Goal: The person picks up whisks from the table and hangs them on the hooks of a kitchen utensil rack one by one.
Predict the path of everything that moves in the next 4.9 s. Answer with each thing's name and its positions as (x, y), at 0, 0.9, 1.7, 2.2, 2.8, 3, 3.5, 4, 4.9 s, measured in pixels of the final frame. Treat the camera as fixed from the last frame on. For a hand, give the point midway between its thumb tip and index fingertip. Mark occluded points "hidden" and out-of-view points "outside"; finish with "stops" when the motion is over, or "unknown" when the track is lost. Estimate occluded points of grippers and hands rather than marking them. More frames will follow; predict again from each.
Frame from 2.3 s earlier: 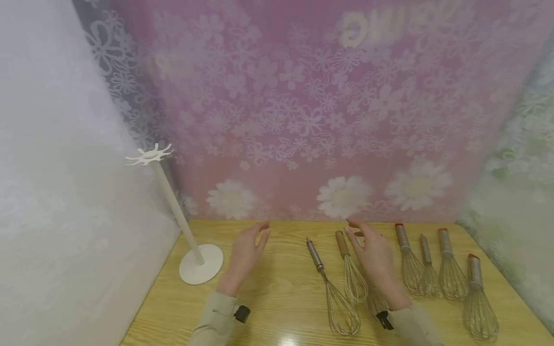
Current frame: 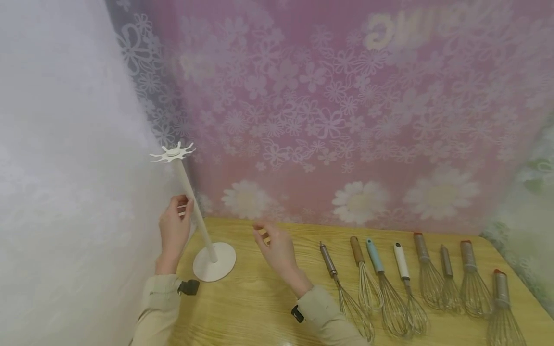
white utensil rack with hooks: (196, 210) (197, 210) (211, 213) (219, 217) (220, 216) (219, 216) (222, 218) (227, 219) (239, 220)
left hand: (196, 199) (199, 199) (214, 202) (222, 206) (223, 206) (221, 200) (224, 196) (230, 197) (241, 198)
right hand: (259, 229) (248, 231) (242, 233) (233, 234) (230, 234) (230, 234) (231, 234) (236, 235) (247, 236)

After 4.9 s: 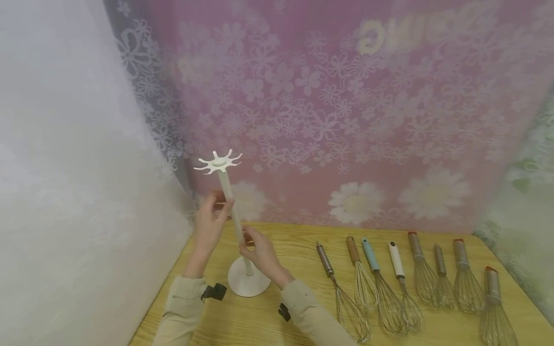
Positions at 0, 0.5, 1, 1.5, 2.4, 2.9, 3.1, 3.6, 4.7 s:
white utensil rack with hooks: (236, 220) (245, 220) (252, 219) (261, 219) (275, 219) (283, 219) (287, 219) (294, 221) (307, 221)
left hand: (239, 198) (248, 198) (256, 198) (265, 198) (280, 198) (291, 197) (294, 197) (300, 197) (315, 199)
right hand: (245, 236) (253, 236) (260, 235) (267, 235) (281, 236) (289, 235) (291, 235) (298, 236) (311, 240)

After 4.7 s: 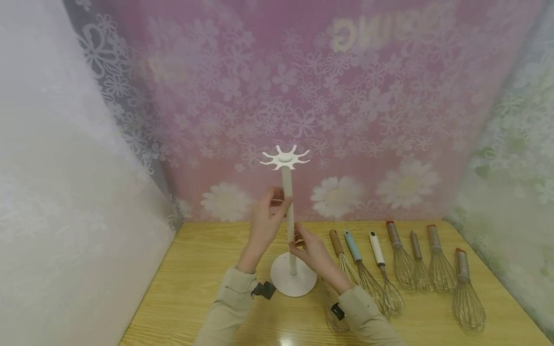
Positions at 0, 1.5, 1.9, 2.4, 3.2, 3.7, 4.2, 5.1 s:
left hand: (297, 195) (293, 194) (268, 167) (292, 163) (296, 167) stops
right hand: (295, 236) (297, 238) (296, 238) (296, 238) (296, 239) (296, 240) (309, 230) (313, 243)

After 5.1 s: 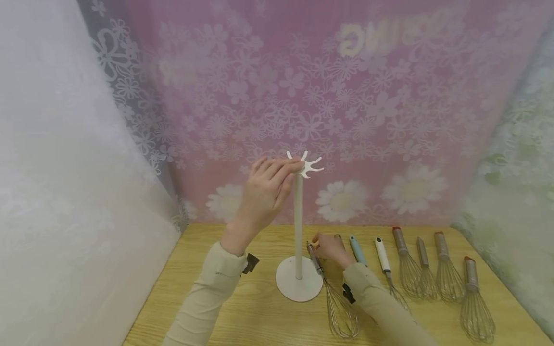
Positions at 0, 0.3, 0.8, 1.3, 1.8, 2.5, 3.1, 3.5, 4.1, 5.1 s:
slim steel-handled whisk: (328, 287) (328, 287) (327, 289) (329, 289) (327, 280) (322, 265) (320, 248) (322, 239) (327, 228) (333, 213)
right hand: (318, 247) (317, 252) (320, 257) (317, 244) (318, 234) (320, 221) (324, 207) (328, 199) (333, 188) (334, 175)

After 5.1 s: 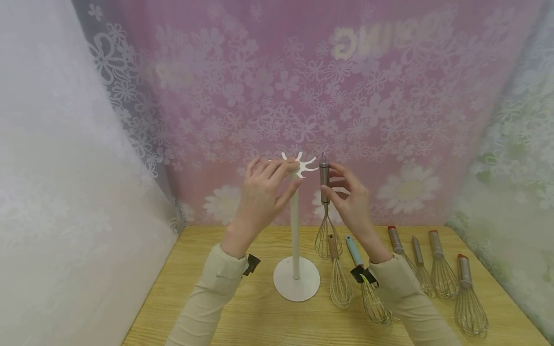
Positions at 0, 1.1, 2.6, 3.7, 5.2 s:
slim steel-handled whisk: (326, 210) (318, 211) (310, 214) stops
right hand: (329, 176) (318, 181) (313, 183) (326, 178) (337, 198)

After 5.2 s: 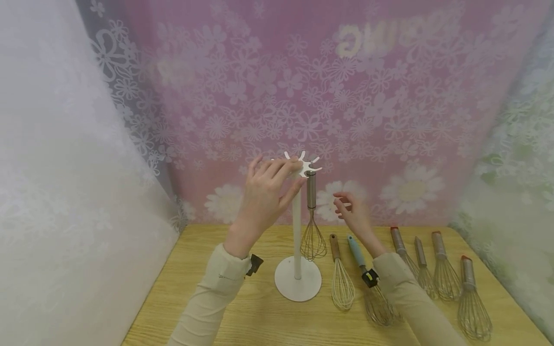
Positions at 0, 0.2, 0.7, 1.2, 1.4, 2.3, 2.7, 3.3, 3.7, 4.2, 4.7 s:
right hand: (339, 198) (338, 204) (338, 216) (336, 228) (337, 231) (338, 240) (338, 241) (338, 234) (336, 232) (337, 228) (340, 225)

